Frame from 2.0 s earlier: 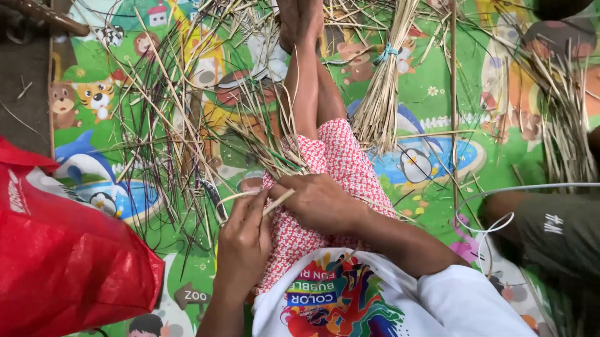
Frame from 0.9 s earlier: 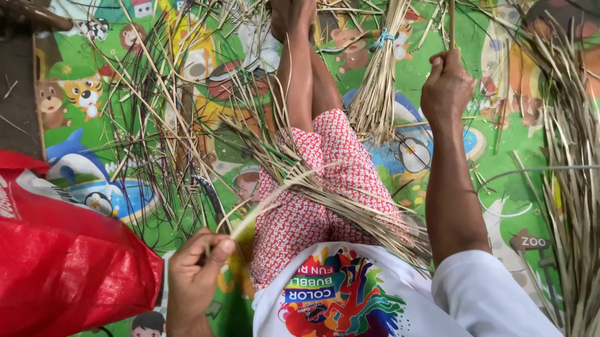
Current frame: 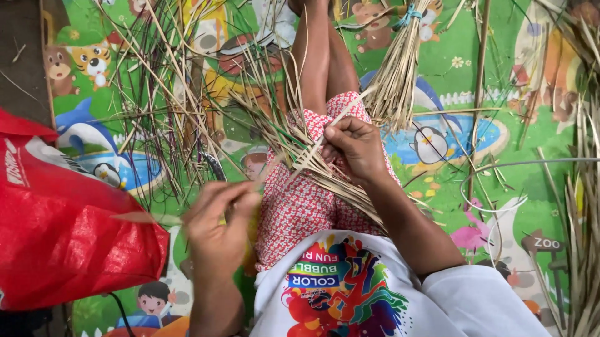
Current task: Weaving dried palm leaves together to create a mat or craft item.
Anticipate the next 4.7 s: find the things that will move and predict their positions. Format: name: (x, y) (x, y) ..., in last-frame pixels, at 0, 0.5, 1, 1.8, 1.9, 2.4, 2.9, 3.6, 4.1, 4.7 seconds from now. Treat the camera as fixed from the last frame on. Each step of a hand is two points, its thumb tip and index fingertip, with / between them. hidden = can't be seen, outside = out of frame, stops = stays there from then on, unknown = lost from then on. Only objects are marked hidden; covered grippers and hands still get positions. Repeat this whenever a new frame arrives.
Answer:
left hand: (257, 192)/(255, 184) (305, 170)/(307, 167) (311, 173)/(313, 175) (299, 164)/(302, 158) (300, 166)/(307, 163) (297, 166)/(300, 162) (298, 172)/(302, 172) (290, 168)/(296, 173) (281, 187)/(284, 194) (273, 166)/(276, 155)
right hand: (330, 130)/(334, 133) (336, 131)/(336, 131) (340, 122)/(340, 124) (324, 142)/(324, 141) (327, 142)/(327, 139) (343, 128)/(338, 130) (362, 116)/(355, 120) (324, 134)/(323, 138) (331, 126)/(332, 131) (327, 132)/(327, 135)

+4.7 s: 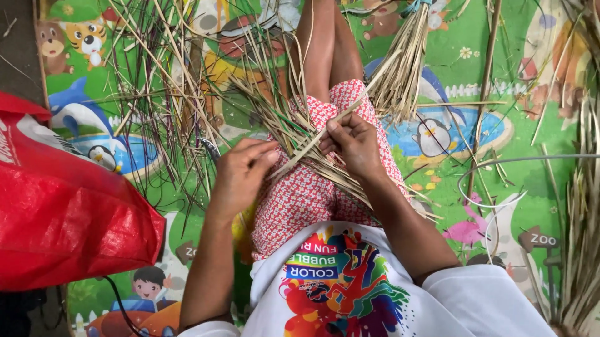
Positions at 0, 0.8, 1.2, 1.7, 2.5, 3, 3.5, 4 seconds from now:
partly woven palm leaf piece with a green strand: (309, 153) (309, 153) (309, 153) (297, 146) (289, 145) (280, 137) (297, 140) (300, 136)
left hand: (277, 156)/(279, 144) (285, 157)/(282, 151) (288, 157)/(285, 150) (289, 157)/(290, 156) (289, 154)/(286, 153) stops
right hand: (332, 122)/(332, 126) (312, 132)/(311, 129) (313, 132)/(314, 130) (311, 131)/(313, 131) (299, 142)/(291, 141) (283, 142)/(285, 143) (302, 172)/(309, 169) (299, 178)/(305, 172)

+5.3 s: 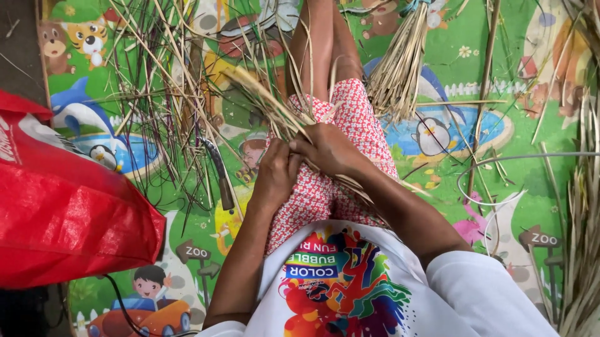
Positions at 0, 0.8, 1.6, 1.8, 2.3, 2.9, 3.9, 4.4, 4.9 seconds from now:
partly woven palm leaf piece with a green strand: (295, 133) (303, 152) (299, 143) (298, 143) (300, 145) (305, 149) (303, 143) (303, 143) (310, 149)
left hand: (299, 153)/(293, 156) (300, 154)/(295, 159) (290, 151)/(289, 150) (290, 147)/(291, 148) (283, 148)/(289, 143) (300, 148)/(299, 149) (298, 144)/(291, 154) (287, 143)/(286, 148) (306, 143)/(298, 150)
right hand: (295, 146)/(301, 150) (295, 137)/(299, 136) (305, 160)/(304, 149) (307, 162)/(304, 151) (321, 159)/(312, 154) (296, 132)/(298, 123) (311, 152)/(311, 150) (316, 152)/(312, 144) (300, 143)/(300, 138)

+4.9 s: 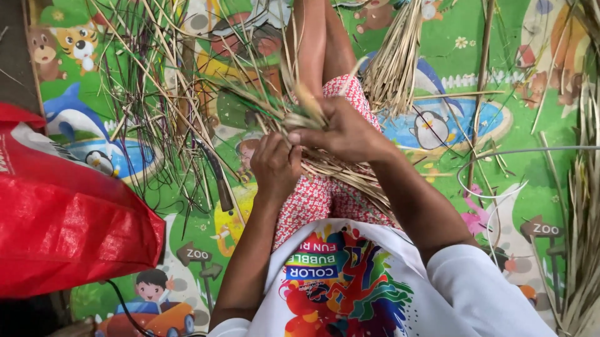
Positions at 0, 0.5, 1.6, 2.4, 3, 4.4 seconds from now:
left hand: (300, 141)/(293, 148) (301, 148)/(295, 154) (290, 133)/(284, 134) (306, 142)/(298, 148) (297, 144)/(290, 151) (288, 129)/(282, 130)
right hand: (293, 141)/(293, 136) (292, 135)/(299, 128) (307, 150)/(306, 140) (294, 127)/(298, 121) (291, 127)/(295, 122) (302, 139)/(306, 125)

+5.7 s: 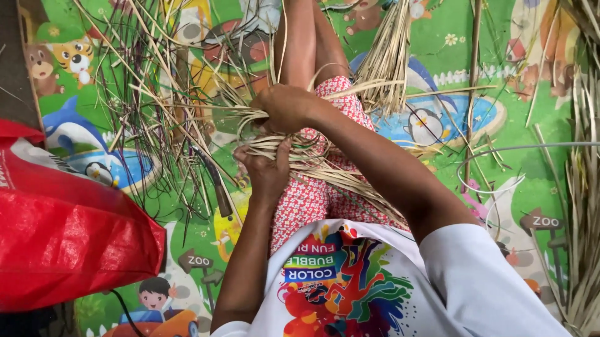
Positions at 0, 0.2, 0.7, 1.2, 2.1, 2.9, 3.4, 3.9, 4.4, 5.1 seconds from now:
partly woven palm leaf piece with a green strand: (298, 148) (295, 150) (293, 150) (294, 150) (293, 141) (291, 130) (293, 104) (294, 107) stops
left hand: (292, 141)/(283, 146) (283, 136)/(274, 142) (281, 133)/(269, 129) (286, 135)/(278, 136) (279, 130)/(275, 132) (210, 101)/(207, 100) (301, 106)/(283, 76) (288, 98)/(279, 76) (274, 127)/(268, 119) (282, 120)/(277, 116)
right hand: (262, 134)/(260, 123) (270, 134)/(261, 122) (293, 143)/(288, 140) (296, 145)/(290, 139) (284, 189)/(307, 135) (297, 155)/(310, 136) (289, 124)/(304, 112) (291, 130)/(303, 112) (283, 134)/(303, 115) (292, 131)/(304, 113)

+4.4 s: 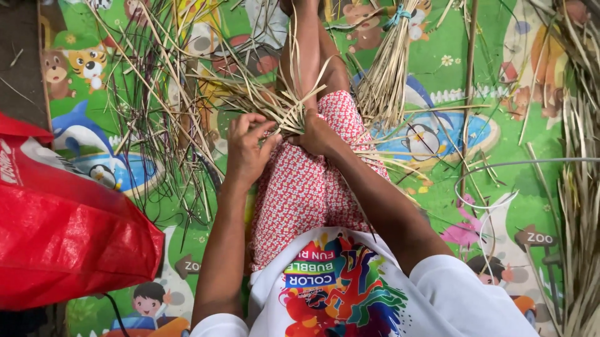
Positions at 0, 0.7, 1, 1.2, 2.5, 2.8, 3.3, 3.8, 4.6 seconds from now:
partly woven palm leaf piece with a green strand: (292, 122) (294, 118) (294, 119) (295, 120) (292, 132) (295, 139) (298, 145) (295, 145) (294, 148)
left hand: (278, 135)/(273, 128) (286, 129)/(281, 125) (287, 128)/(282, 126) (290, 128)/(286, 127) (290, 129)/(287, 135) (277, 130)/(277, 124) (282, 133)/(291, 136) (282, 139)/(286, 131) (284, 133)/(285, 128)
right hand: (286, 143)/(306, 125) (295, 140)/(307, 123) (294, 143)/(308, 123) (294, 145)/(302, 132) (307, 143)/(306, 125) (326, 154)/(318, 139) (355, 201)/(367, 181) (299, 143)/(301, 138) (297, 133)/(295, 128)

